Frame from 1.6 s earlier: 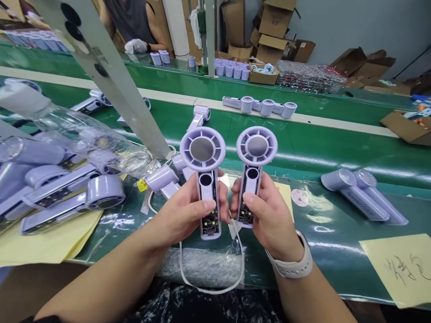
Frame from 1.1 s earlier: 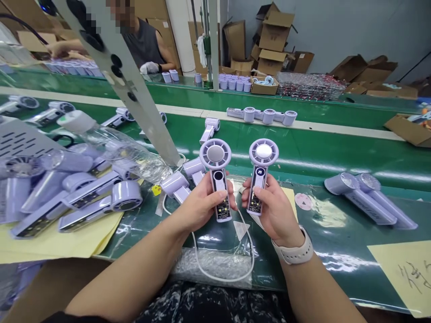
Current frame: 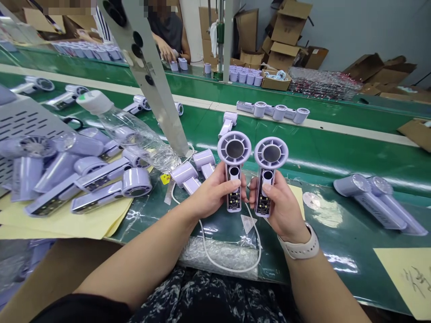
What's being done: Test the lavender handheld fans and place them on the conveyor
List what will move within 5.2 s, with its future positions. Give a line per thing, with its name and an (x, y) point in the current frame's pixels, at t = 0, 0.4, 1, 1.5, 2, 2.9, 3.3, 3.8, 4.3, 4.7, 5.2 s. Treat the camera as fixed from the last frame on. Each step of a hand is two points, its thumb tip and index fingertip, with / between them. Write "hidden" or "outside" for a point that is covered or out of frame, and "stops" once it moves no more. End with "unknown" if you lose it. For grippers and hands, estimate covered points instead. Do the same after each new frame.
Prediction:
lavender handheld fan: (234, 169) (231, 167) (230, 173) (240, 170) (234, 174) (241, 176) (243, 175) (242, 188) (242, 206) (293, 164) hidden
lavender handheld fan: (267, 174) (269, 175) (278, 175) (269, 177) (273, 184) (274, 179) (275, 185) (286, 213) (306, 262) (307, 212) (283, 196)
left hand: (244, 180)/(238, 172) (241, 178)/(237, 172) (233, 167)/(231, 166) (239, 178)/(236, 166) (233, 173)/(240, 167) (244, 171)/(240, 172) (242, 186)/(236, 176) unknown
right hand: (261, 182)/(262, 178) (263, 183)/(263, 177) (292, 169)/(265, 182) (280, 170)/(262, 172) (283, 173)/(268, 177) (283, 169)/(278, 167) (277, 182)/(277, 165) unknown

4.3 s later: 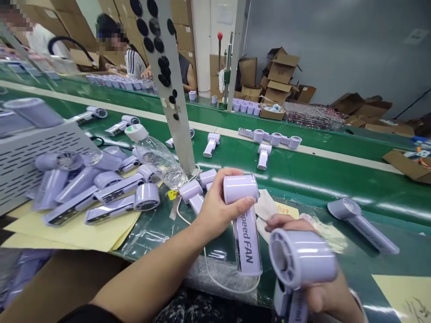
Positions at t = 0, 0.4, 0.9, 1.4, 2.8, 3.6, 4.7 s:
lavender handheld fan: (244, 220) (288, 185) hidden hidden hidden hidden hidden
lavender handheld fan: (298, 269) (302, 230) (280, 214) (259, 199) (231, 213) (241, 206) hidden
lavender handheld fan: (125, 204) (125, 204) (125, 204) (125, 204) (148, 209) stops
left hand: (258, 200)/(240, 178) (250, 199)/(243, 181) (233, 267)/(251, 258) (81, 231)/(88, 232) (123, 201)/(131, 190) (231, 225)/(221, 231) outside
right hand: outside/(275, 238) (294, 232)/(294, 205) unknown

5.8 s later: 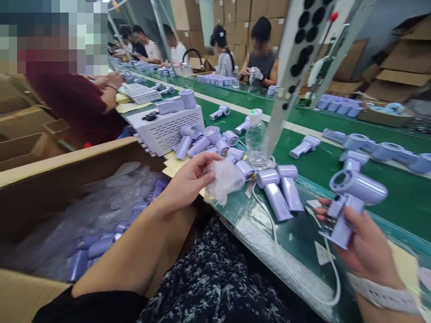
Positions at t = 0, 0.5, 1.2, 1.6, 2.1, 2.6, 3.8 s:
lavender handheld fan: (350, 205) (330, 219) (302, 223) (273, 214) (304, 224) (296, 211) (222, 246)
clear plastic bag: (224, 179) (270, 192) (263, 218) (264, 214) (290, 200) hidden hidden
left hand: (222, 173)/(217, 162) (264, 172)/(257, 175) (271, 206)/(266, 210) (262, 199)/(270, 188) (268, 229)/(299, 229) (290, 221)/(294, 188) (232, 257)/(242, 228)
right hand: (341, 202)/(335, 201) (336, 229)/(307, 219) (304, 241)/(294, 225) (279, 231)/(277, 213) (309, 215)/(296, 232) (279, 281)/(269, 217) (227, 228)/(217, 243)

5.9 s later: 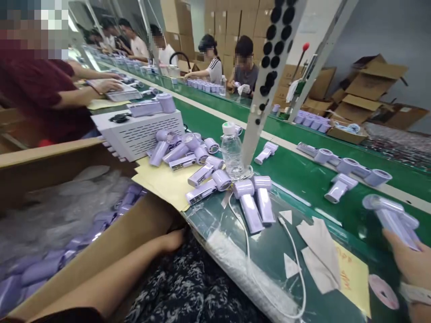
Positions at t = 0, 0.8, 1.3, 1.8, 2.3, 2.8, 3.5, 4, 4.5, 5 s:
lavender handheld fan: (394, 223) (256, 206) (262, 184) (256, 191) (251, 190) (255, 189) (279, 239) (284, 245) (281, 198) (286, 196)
lavender handheld fan: (408, 224) (276, 215) (285, 185) (280, 185) (280, 185) (283, 184) (314, 243) (319, 253) (356, 227) (353, 225)
white wiping cloth: (319, 253) (319, 253) (319, 253) (319, 253) (319, 253) (319, 253) (323, 218) (332, 215) hidden hidden
white charging cable: (276, 307) (274, 303) (256, 316) (251, 320) (254, 317) (255, 318) stops
left hand: (202, 239)/(202, 231) (253, 208)/(265, 212) (251, 166)/(270, 189) (242, 175)/(263, 196) (238, 178)/(261, 196) (241, 178)/(263, 194) (284, 206)/(290, 251) (288, 211)/(292, 255) (298, 215)/(293, 200) (306, 223)/(300, 202)
right hand: (385, 223)/(382, 227) (286, 218)/(292, 226) (267, 230)/(269, 247) (271, 233)/(264, 247) (272, 229)/(269, 252) (277, 229)/(272, 248) (310, 227)/(306, 205) (327, 206)/(303, 212) (316, 253)/(311, 225) (325, 238)/(319, 225)

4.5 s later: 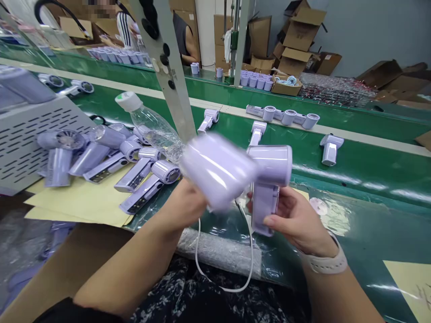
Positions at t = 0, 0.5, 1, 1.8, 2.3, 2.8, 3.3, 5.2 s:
lavender handheld fan: (215, 175) (228, 169) (233, 171) (229, 169) (229, 168) (234, 172) (237, 179) (227, 206)
lavender handheld fan: (268, 184) (271, 182) (272, 180) (270, 184) (271, 183) (277, 185) (268, 184) (423, 248)
left hand: (226, 189)/(225, 174) (243, 191)/(240, 171) (244, 190)/(242, 173) (239, 183)/(236, 171) (239, 183)/(237, 168) (247, 189)/(238, 174) (228, 168)/(232, 173) (216, 168)/(224, 134)
right hand: (254, 217)/(253, 189) (262, 197)/(261, 186) (262, 196)/(259, 187) (263, 195)/(259, 187) (265, 193)/(260, 186) (280, 180)/(267, 184) (273, 182)/(264, 181) (401, 284)/(408, 202)

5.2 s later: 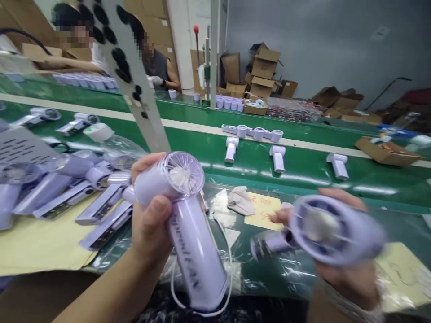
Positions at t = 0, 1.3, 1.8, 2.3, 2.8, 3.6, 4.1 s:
lavender handheld fan: (338, 165) (321, 160) (236, 175) (186, 178) (162, 180) (167, 188) (159, 188)
lavender handheld fan: (277, 158) (277, 158) (248, 166) (199, 183) (184, 177) stops
lavender handheld fan: (231, 149) (231, 149) (238, 151) (246, 152) (237, 163) (210, 195) (210, 195)
white charging cable: (202, 313) (202, 313) (202, 313) (202, 313) (195, 321) outside (172, 320)
left hand: (171, 193)/(186, 162) (236, 201)/(239, 201) (220, 176)/(232, 177) (174, 170)/(201, 174) (131, 176)/(180, 177) (133, 179)/(183, 189) (129, 177)/(179, 190)
right hand: (319, 265)/(322, 200) (303, 165)/(306, 164) (239, 201)/(246, 184) (234, 158)/(237, 155) (215, 217)/(211, 213) (199, 224)/(203, 237) (203, 219)/(203, 233)

